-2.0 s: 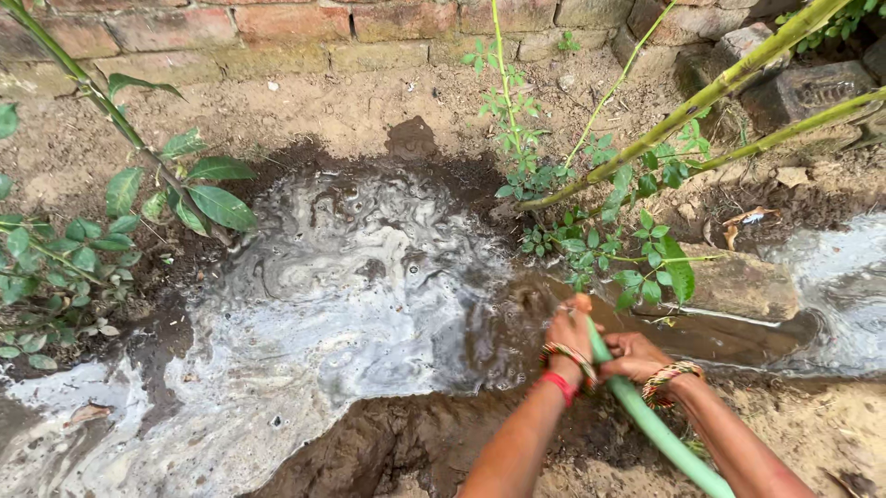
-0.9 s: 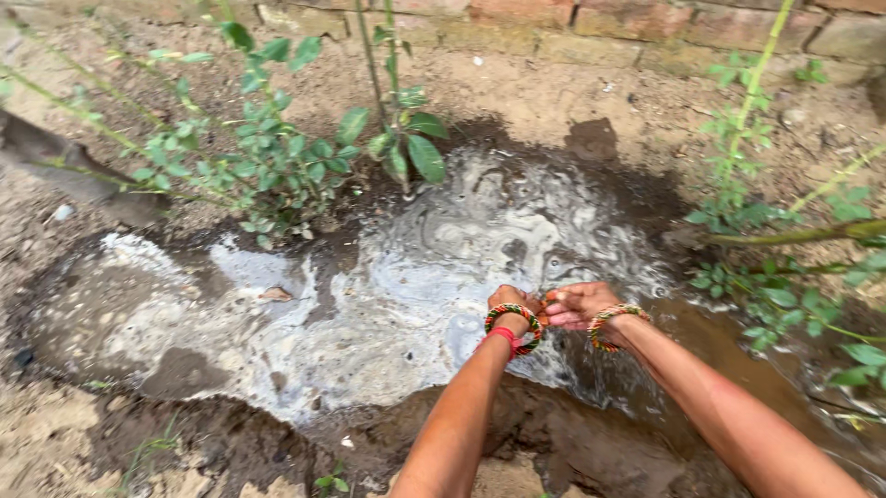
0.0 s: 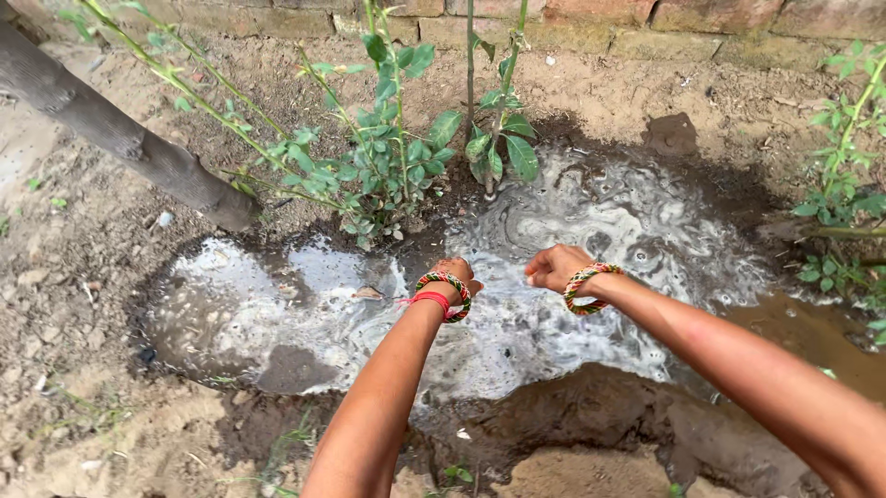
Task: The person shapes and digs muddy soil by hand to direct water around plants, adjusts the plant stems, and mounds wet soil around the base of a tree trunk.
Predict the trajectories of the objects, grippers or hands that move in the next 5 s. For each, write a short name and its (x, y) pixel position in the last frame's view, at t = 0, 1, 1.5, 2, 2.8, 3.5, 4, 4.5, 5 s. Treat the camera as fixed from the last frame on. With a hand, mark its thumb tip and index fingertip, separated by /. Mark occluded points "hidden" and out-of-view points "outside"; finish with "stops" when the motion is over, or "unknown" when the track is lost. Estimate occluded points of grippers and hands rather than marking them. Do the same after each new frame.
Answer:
leafy rose bush with a pale bloom: (388, 163) (388, 163) (388, 163) (388, 163) (387, 136) (381, 131) (377, 129) (378, 125) (372, 118)
left hand: (479, 287)/(463, 281) (441, 264)/(422, 254) (405, 259)/(387, 251) (425, 253)/(411, 243) (350, 191)/(345, 187) (353, 175)/(349, 172) (329, 178)/(326, 180) (364, 158)/(361, 157) (390, 158)/(369, 149)
right hand: (532, 284)/(530, 274) (471, 247)/(467, 229) (466, 258)/(455, 223) (470, 244)/(468, 230) (441, 136)/(444, 110) (420, 133)/(421, 126) (415, 136)/(419, 128) (402, 129)/(400, 119) (415, 152)/(415, 99)

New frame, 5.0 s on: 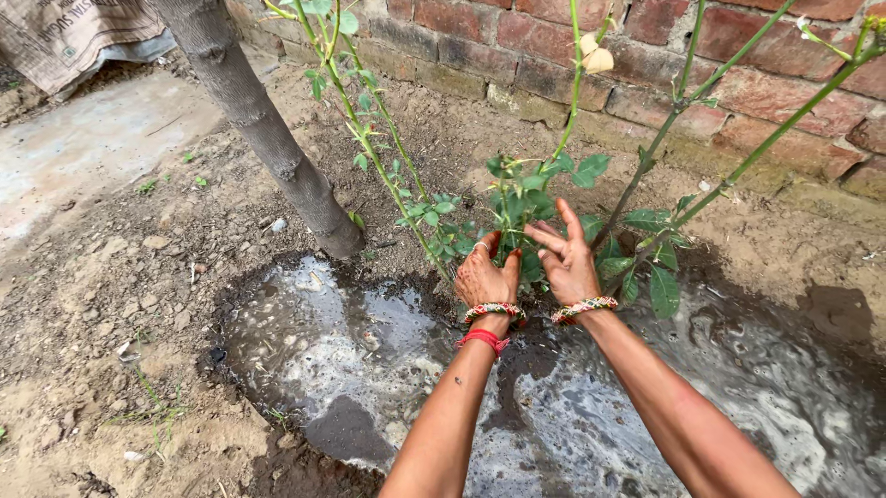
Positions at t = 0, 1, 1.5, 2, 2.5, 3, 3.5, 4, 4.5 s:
leafy rose bush with a pale bloom: (518, 214) (527, 207) (520, 204) (524, 202) (527, 204) (526, 224) (523, 222) (529, 223) (537, 224)
left hand: (515, 252)/(495, 234) (520, 235)/(503, 229) (521, 235)/(500, 233) (523, 230)/(505, 231) (536, 242)/(506, 235) (408, 199)/(380, 190) (487, 233)/(436, 189) (487, 251)/(440, 208) (489, 261)/(444, 212)
right hand: (543, 253)/(562, 201) (568, 201)/(569, 165) (550, 208)/(528, 172) (510, 235)/(522, 201) (513, 213)/(527, 193) (513, 201)/(534, 188) (511, 196)/(531, 182) (519, 186)/(540, 175) (534, 183)/(559, 181)

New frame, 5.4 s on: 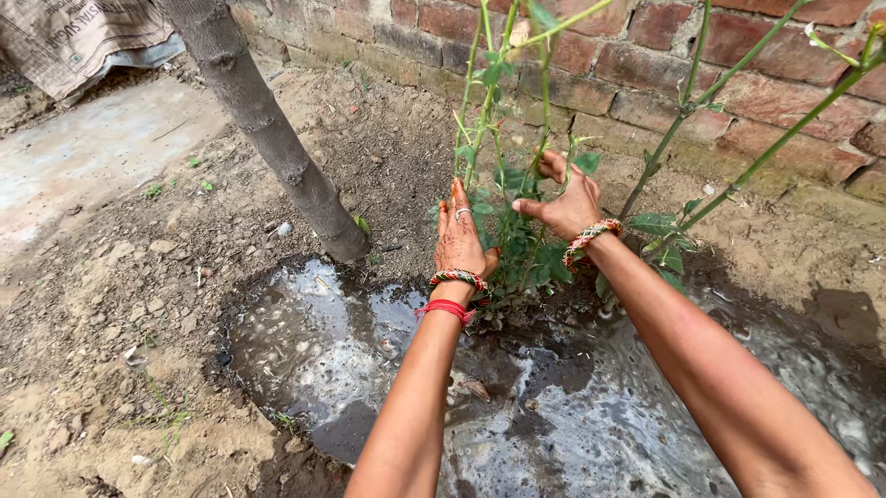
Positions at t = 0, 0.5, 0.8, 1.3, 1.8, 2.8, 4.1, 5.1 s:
left hand: (496, 252)/(451, 179) (517, 256)/(434, 185) (499, 251)/(409, 187) (488, 254)/(400, 199) (510, 280)/(450, 247) (685, 209)/(679, 191) (677, 201)/(675, 188) (678, 201)/(674, 190)
right hand: (512, 210)/(544, 152) (531, 243)/(572, 155) (529, 248)/(560, 171) (534, 256)/(562, 187) (697, 206)/(732, 203) (689, 230)/(701, 202) (645, 257)/(650, 255) (703, 267)/(698, 259)

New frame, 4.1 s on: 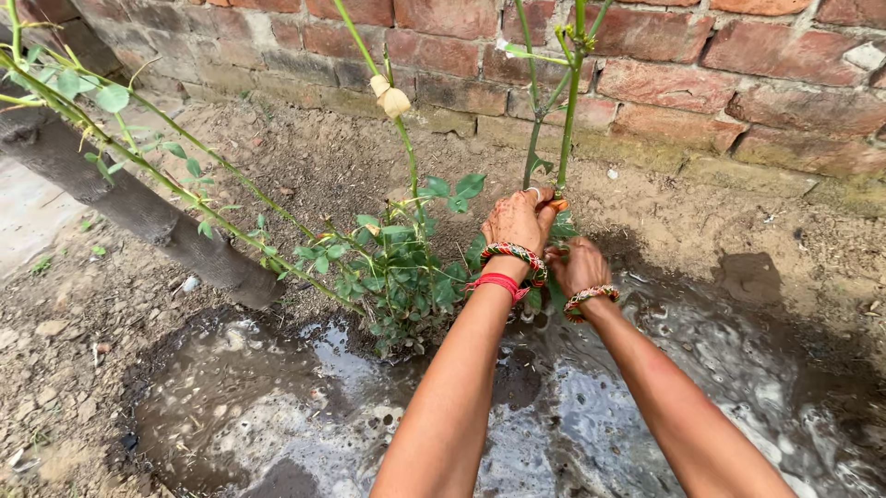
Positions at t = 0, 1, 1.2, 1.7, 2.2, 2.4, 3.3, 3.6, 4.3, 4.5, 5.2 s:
narrow green leaf: hidden hidden hidden hidden hidden hidden (573, 292) (571, 298) (540, 318) (526, 322) (343, 395)
left hand: (554, 209)/(552, 195) (556, 209)/(553, 197) (559, 212)/(555, 200) (569, 210)/(564, 196) (564, 210)/(559, 201) (571, 211)/(565, 199) (565, 209)/(561, 196) (572, 214)/(566, 200) (541, 322)/(529, 306) (515, 331)/(510, 301) (314, 422)/(296, 404)
right hand: (553, 259)/(558, 256) (602, 264)/(596, 257) (534, 294)/(529, 296) (538, 296)/(548, 296) (529, 301)/(531, 302) (544, 289)/(553, 294) (539, 307)/(542, 311) (554, 293)/(562, 293) (545, 298)/(539, 310) (535, 300)/(522, 300) (331, 424)/(330, 393)

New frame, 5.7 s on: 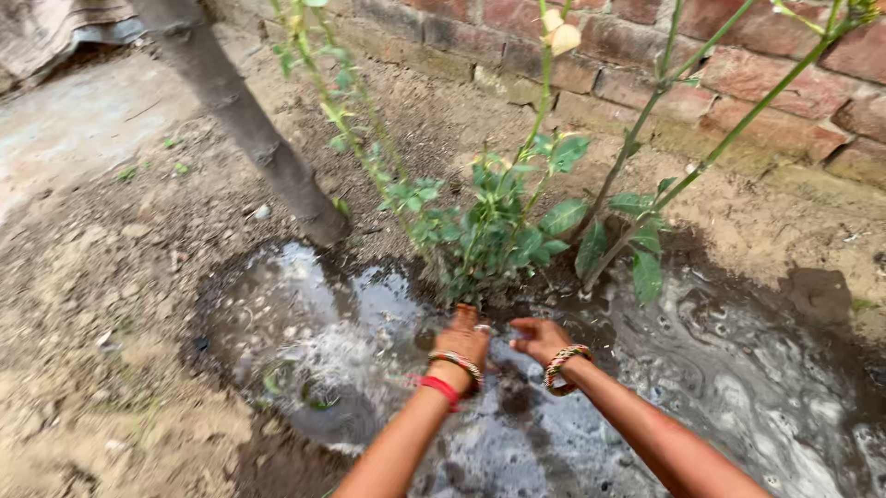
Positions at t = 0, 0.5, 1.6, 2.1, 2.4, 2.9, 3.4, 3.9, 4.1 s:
left hand: (476, 340)/(480, 326) (538, 312)/(534, 274) (524, 323)/(521, 292) (522, 370)/(531, 339) (529, 343)/(526, 336) (527, 296)/(522, 285) (534, 304)/(526, 279) (541, 342)/(546, 328) (545, 320)/(546, 305)
right hand: (507, 346)/(508, 323) (540, 291)/(544, 264) (533, 331)/(529, 297) (559, 368)/(535, 334) (551, 333)/(535, 321) (541, 290)/(528, 268) (540, 301)/(535, 272) (583, 345)/(563, 320) (606, 326)/(594, 298)

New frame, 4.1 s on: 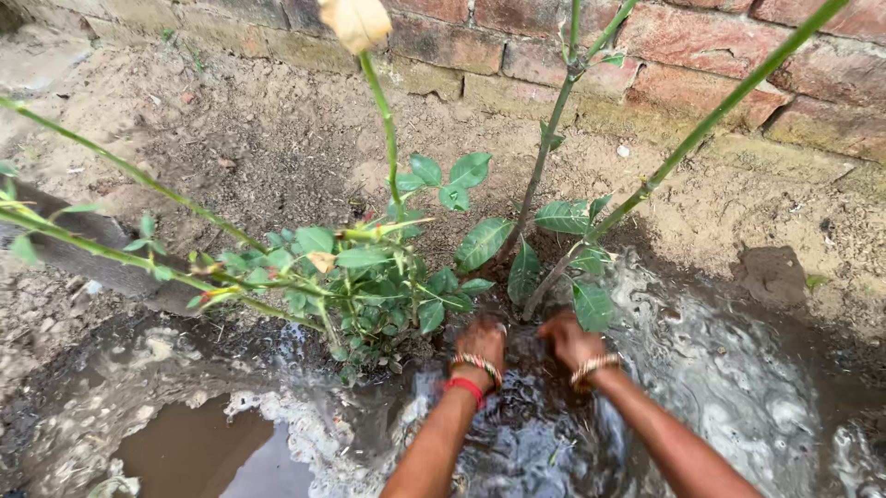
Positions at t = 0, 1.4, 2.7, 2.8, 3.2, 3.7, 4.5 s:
left hand: (491, 361)/(491, 339) (504, 387)/(506, 371) (460, 491)/(459, 460) outside/(458, 479) outside (355, 404)/(347, 361) (389, 396)/(394, 381)
right hand: (563, 348)/(545, 316) (541, 388)/(516, 356) (501, 491)/(470, 443) outside/(470, 463) outside/(456, 489) (460, 376)/(449, 323) (427, 410)/(410, 368)

